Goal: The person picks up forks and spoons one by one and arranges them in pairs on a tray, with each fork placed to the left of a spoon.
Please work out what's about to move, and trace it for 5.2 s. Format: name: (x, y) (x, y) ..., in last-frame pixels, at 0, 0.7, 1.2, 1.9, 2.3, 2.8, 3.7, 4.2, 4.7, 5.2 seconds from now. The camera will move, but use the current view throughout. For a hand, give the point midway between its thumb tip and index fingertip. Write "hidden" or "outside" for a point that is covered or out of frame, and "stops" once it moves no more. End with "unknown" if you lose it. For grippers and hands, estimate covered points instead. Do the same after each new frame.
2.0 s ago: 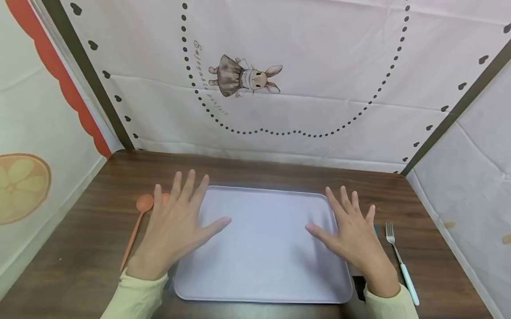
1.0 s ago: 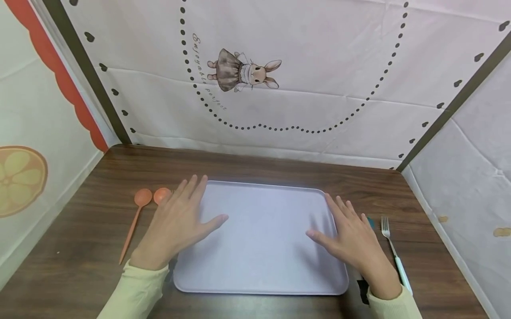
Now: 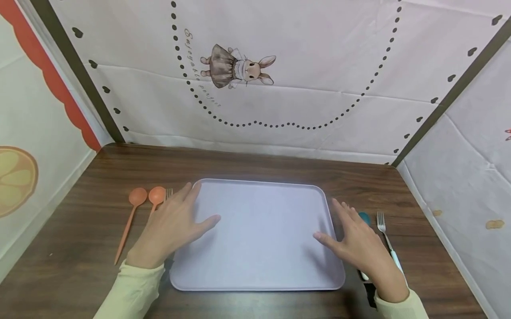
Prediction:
fork with light green handle: hidden (353, 240) (353, 240) (353, 240) (353, 240) (353, 240) (352, 239) (351, 238) (347, 237) (342, 236)
left hand: (199, 196) (196, 197) (194, 200) (190, 207) (187, 213) (181, 215) (175, 218) stops
right hand: (314, 215) (319, 221) (325, 226) (333, 236) (336, 242) (343, 252) (345, 252) (343, 248) (339, 245) (334, 243)

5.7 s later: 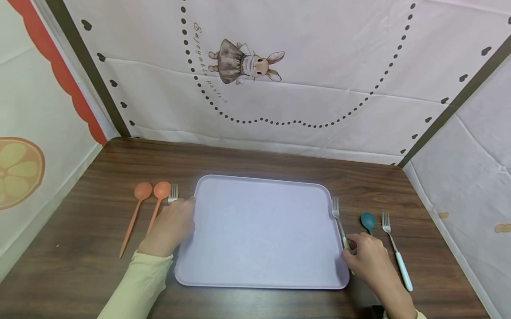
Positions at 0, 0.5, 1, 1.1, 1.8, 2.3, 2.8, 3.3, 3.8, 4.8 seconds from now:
fork with light green handle: (343, 235) (339, 235) (330, 233) (330, 233) (322, 234) (319, 234) (318, 236) (315, 234) stops
right hand: (336, 243) (330, 244) (323, 242) (322, 242) (314, 243) (311, 244) (311, 254) (305, 251) (304, 250) (312, 247)

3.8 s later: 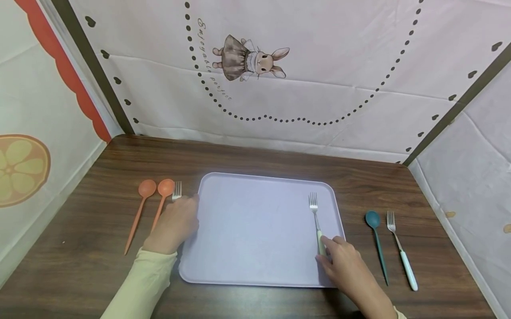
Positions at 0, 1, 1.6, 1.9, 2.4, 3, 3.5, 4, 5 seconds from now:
right hand: (308, 249) (316, 246) (323, 246) (327, 247) (333, 247) (339, 247) (345, 247) (351, 246) (363, 252)

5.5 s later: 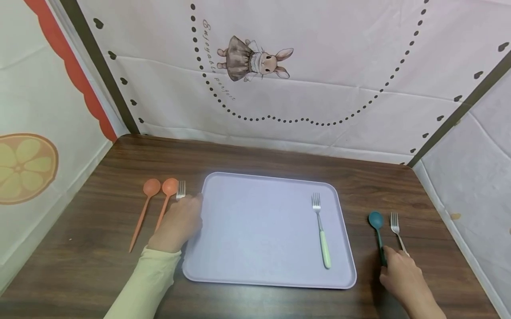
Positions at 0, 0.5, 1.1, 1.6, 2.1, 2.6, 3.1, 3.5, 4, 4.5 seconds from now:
dark teal spoon: (382, 247) (382, 248) (377, 245) (370, 243) (361, 240) (350, 238) (346, 237) (342, 238) (336, 235) (336, 231)
right hand: (373, 256) (372, 261) (368, 255) (361, 252) (352, 250) (341, 248) (336, 246) (333, 247) (328, 244) (328, 239)

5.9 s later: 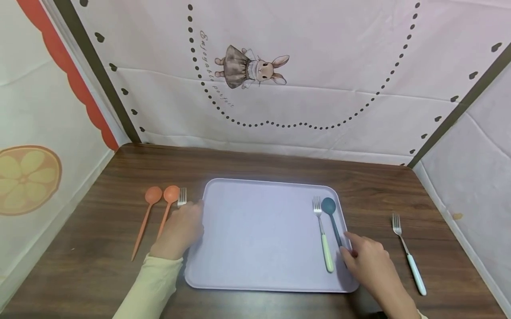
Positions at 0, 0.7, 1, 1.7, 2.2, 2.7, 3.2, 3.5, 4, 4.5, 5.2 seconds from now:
right hand: (332, 241) (348, 244) (352, 246) (359, 249) (366, 250) (370, 250) (379, 251) (384, 254) (391, 269) (399, 275) (390, 271)

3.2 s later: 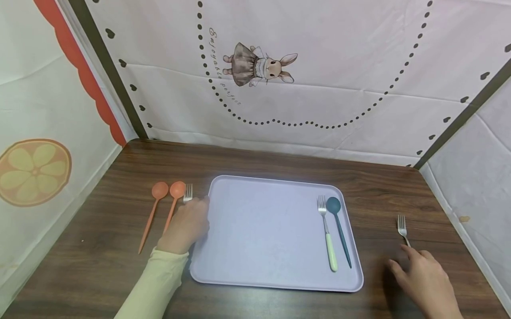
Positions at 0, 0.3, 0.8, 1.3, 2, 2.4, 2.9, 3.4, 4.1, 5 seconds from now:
fork with pale blue handle: (413, 255) (413, 255) (413, 256) (412, 257) (406, 257) (402, 254) (398, 253) (392, 251) (384, 248) (372, 245)
right hand: (383, 252) (388, 254) (395, 269) (403, 275) (394, 271) (389, 265) (386, 262) (380, 260) (373, 258) (362, 256)

